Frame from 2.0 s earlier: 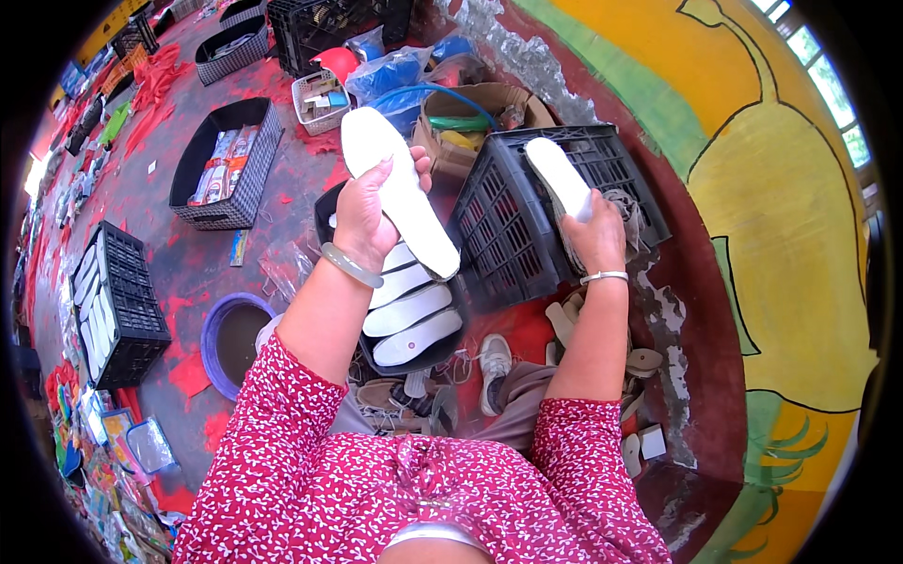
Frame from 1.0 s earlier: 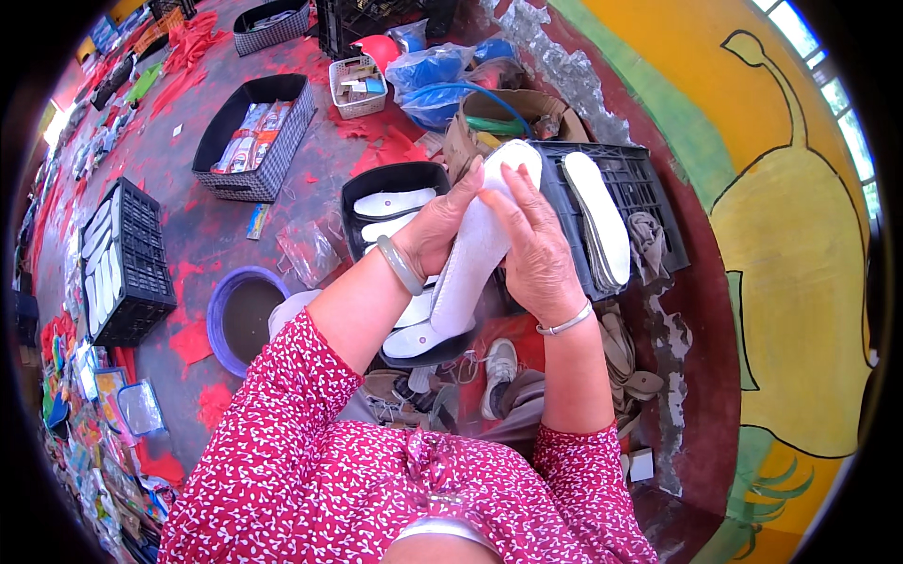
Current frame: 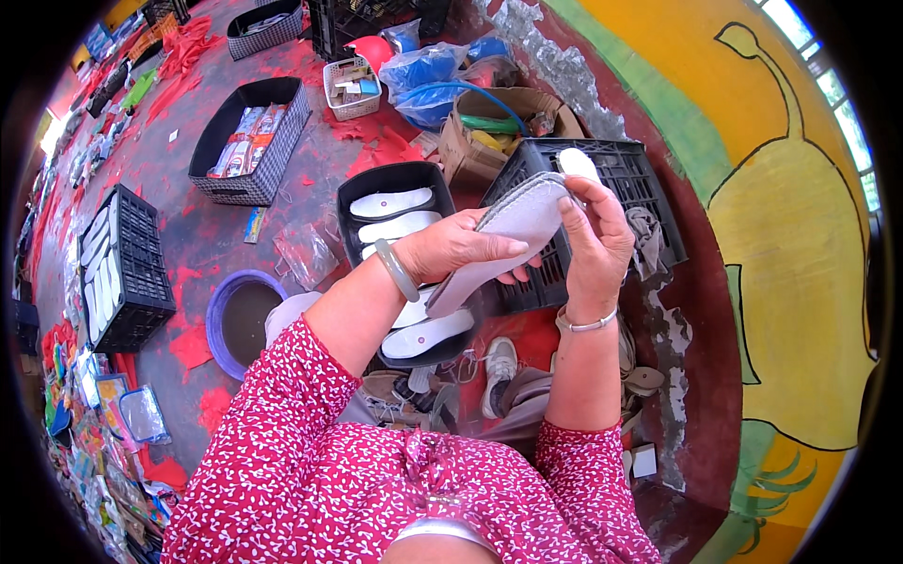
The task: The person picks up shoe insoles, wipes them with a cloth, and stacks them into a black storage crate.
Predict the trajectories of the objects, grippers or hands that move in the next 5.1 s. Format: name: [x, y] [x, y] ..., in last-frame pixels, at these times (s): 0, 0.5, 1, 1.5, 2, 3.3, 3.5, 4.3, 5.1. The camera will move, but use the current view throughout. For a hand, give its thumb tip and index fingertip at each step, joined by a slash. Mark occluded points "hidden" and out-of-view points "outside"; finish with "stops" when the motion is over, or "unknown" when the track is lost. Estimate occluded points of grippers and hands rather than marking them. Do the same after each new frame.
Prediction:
stack of white insoles: [501, 237] [503, 248] [501, 253] [496, 258] [455, 199] [432, 175] [446, 178] [425, 179] [431, 177]
left hand: [519, 247]/[536, 238] [522, 261]/[541, 251] [524, 259]/[540, 252] [526, 255]/[540, 244] [453, 155]/[478, 154] [438, 151]/[459, 160] [442, 150]/[469, 144] [400, 135]/[413, 116] [399, 129]/[409, 97]
right hand: [564, 203]/[573, 181] [570, 199]/[575, 193] [571, 194]/[565, 181] [566, 199]/[551, 179] [507, 204]/[474, 210] [464, 228]/[451, 226] [488, 231]/[474, 226] [477, 229]/[468, 227] [497, 217]/[477, 217]

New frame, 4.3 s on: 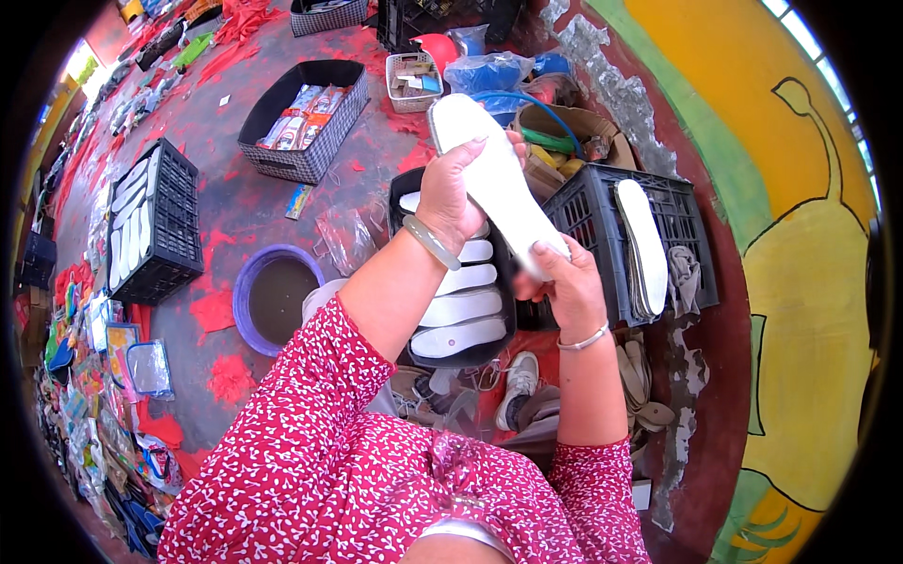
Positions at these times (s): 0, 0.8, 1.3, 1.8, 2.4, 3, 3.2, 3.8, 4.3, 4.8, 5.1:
stack of white insoles: [498, 186] [507, 186] [504, 184] [494, 178] [492, 164] [506, 172] [500, 177] [478, 165] [507, 220] [463, 235] [452, 230]
left hand: [483, 139]/[495, 123] [487, 134]/[497, 104] [493, 142]/[502, 124] [452, 113]/[465, 104] [480, 140]/[506, 135] [489, 131]/[510, 124] [484, 127]/[502, 123] [491, 141]/[498, 130] [521, 182]/[535, 168] [372, 125]/[390, 122] [368, 142]/[390, 140]
right hand: [540, 244]/[530, 240] [562, 235]/[540, 232] [542, 239]/[542, 208] [540, 243]/[544, 212] [559, 250]/[550, 215] [551, 240]/[534, 233] [547, 242]/[533, 235] [549, 226]/[568, 190] [549, 215]/[542, 210] [487, 241]/[486, 241] [467, 239]/[468, 240]

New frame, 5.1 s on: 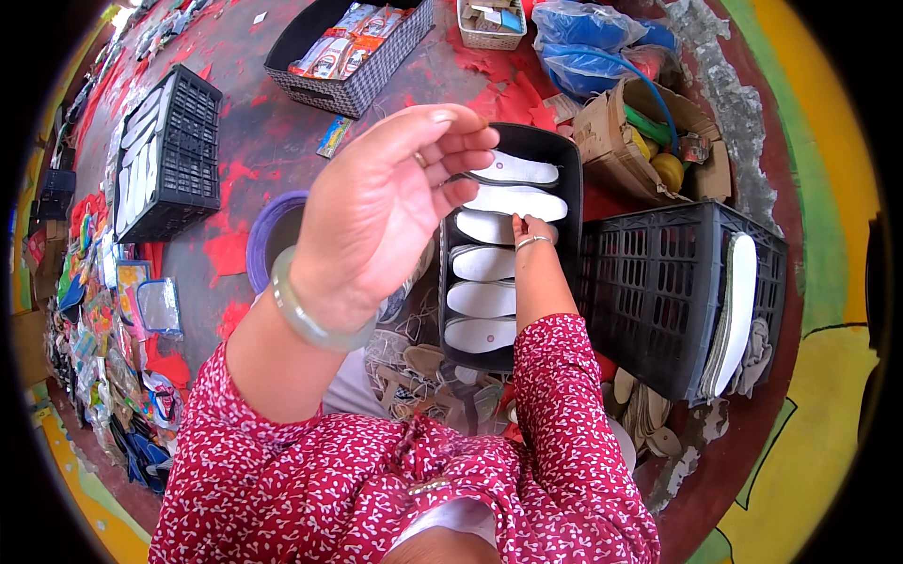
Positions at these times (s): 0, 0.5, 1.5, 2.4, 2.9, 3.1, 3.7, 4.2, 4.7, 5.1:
stack of white insoles: [514, 202] [518, 194] [523, 272] stops
stack of white insoles: hidden hidden [733, 308] [735, 291] [772, 304] [809, 327] [625, 247] [608, 214] [661, 225] [646, 226]
left hand: [429, 114]/[469, 115] [429, 124]/[474, 128] [496, 97]/[519, 124] [640, 205]/[650, 216] [647, 216]/[656, 226] [660, 220]/[666, 227] [651, 192]/[679, 189] [613, 163]/[640, 157] [668, 254]/[676, 203] [661, 223]/[668, 188]
right hand: [528, 213]/[528, 213] [529, 208]/[529, 208] [605, 230]/[605, 213] [720, 341]/[738, 322] [764, 351]/[772, 338] [788, 360]/[798, 349] [651, 308]/[630, 279] [597, 320]/[601, 291] [652, 309]/[635, 284] [651, 317]/[629, 292]

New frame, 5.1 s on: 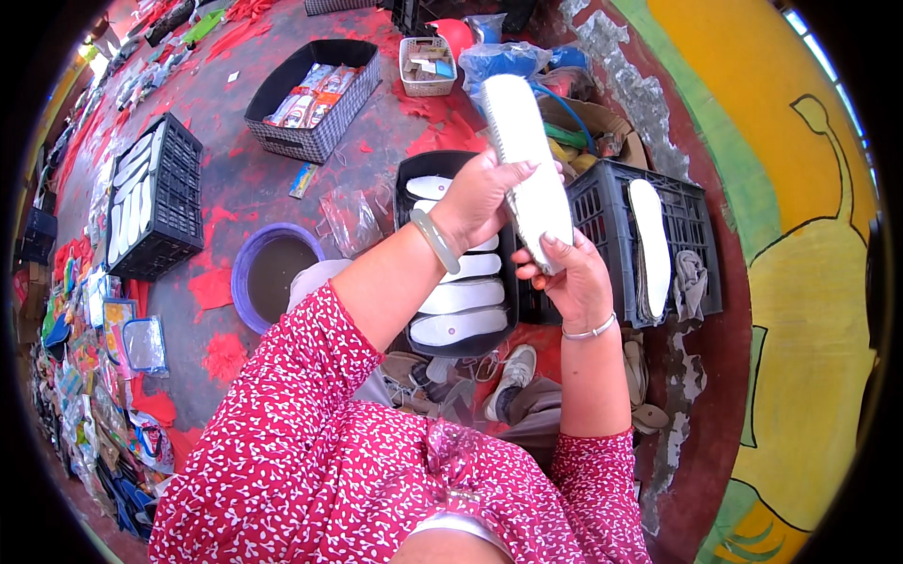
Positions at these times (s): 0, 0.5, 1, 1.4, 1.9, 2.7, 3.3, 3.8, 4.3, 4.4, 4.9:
stack of white insoles: [529, 172] [504, 172] [499, 189] [482, 185] [501, 192] [511, 158] [538, 233] [571, 215] [542, 204] [521, 220] [496, 259]
left hand: [534, 163]/[541, 146] [507, 154]/[509, 138] [481, 119]/[486, 106] [467, 124]/[462, 113] [468, 117]/[475, 113] [499, 133]/[514, 134] [554, 218]/[563, 199] [466, 107]/[475, 112] [419, 104]/[436, 110] stops
right hand: [552, 233]/[535, 226] [516, 243]/[513, 235] [536, 250]/[523, 250] [505, 266]/[514, 241] [536, 242]/[525, 236] [600, 234]/[603, 199] [559, 231]/[552, 222] [596, 220]/[591, 214] [575, 213]/[569, 212] [551, 222]/[546, 223] [520, 269]/[518, 269]

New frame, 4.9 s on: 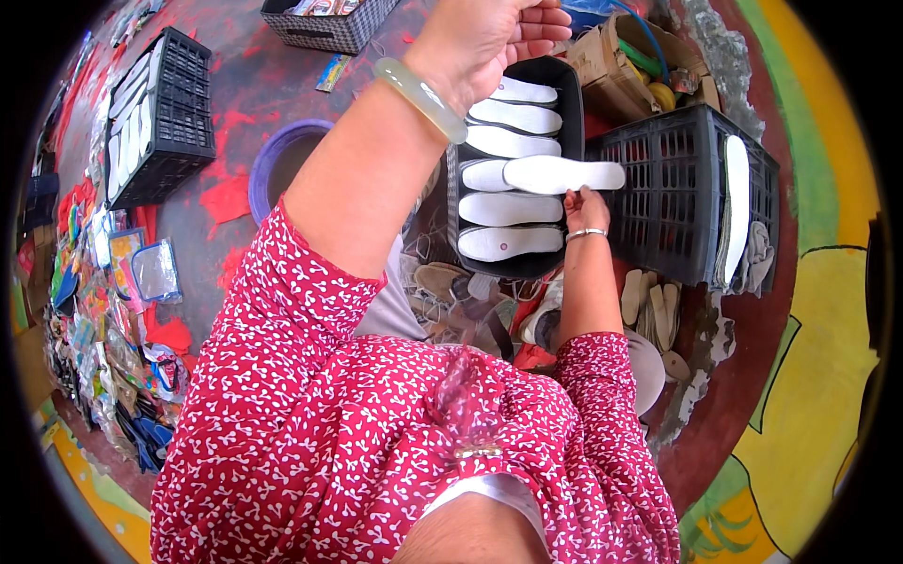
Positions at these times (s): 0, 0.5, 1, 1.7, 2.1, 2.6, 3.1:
stack of white insoles: [563, 175] [513, 207] stops
left hand: outside [560, 13]/[573, 30] [574, 26]/[585, 44] [579, 27]/[590, 42] [580, 28]/[592, 44] [592, 43]/[608, 59] [614, 53]/[622, 67]
right hand: [582, 188]/[579, 188] [529, 215]/[524, 216] [531, 218]/[530, 217] [528, 211]/[530, 218] [490, 214]/[526, 202] [490, 215]/[527, 203] [512, 194]/[525, 189]

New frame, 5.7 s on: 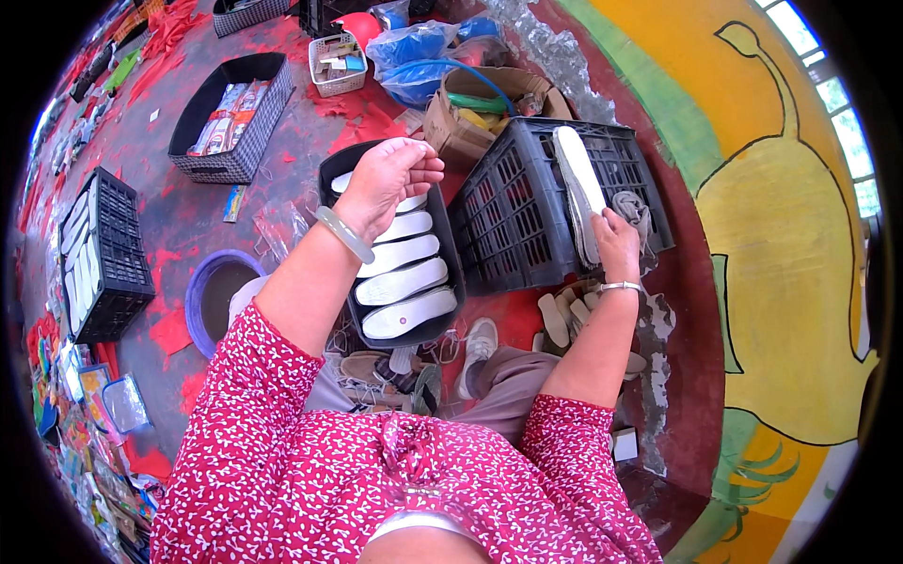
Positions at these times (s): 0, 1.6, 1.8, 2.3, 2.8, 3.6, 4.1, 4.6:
stack of white insoles: [581, 186] [399, 145] [369, 136] [370, 181] [377, 202] [405, 182] [398, 183] [428, 180]
single white insole: hidden hidden hidden [487, 208] [485, 215] [477, 231] [519, 114] [433, 117]
left hand: [419, 143]/[433, 153] [381, 105]/[405, 96] [345, 100]/[368, 89] [355, 130]/[376, 125] [374, 145]/[395, 142] [408, 145]/[433, 151] [398, 146]/[422, 154] [394, 109]/[448, 128]
right hand: [592, 216]/[598, 219] [488, 242]/[485, 238] [474, 254]/[473, 258] [446, 289]/[448, 295] [434, 280]/[440, 273] [493, 231]/[491, 230] [567, 196]/[568, 181] [507, 201]/[505, 188]

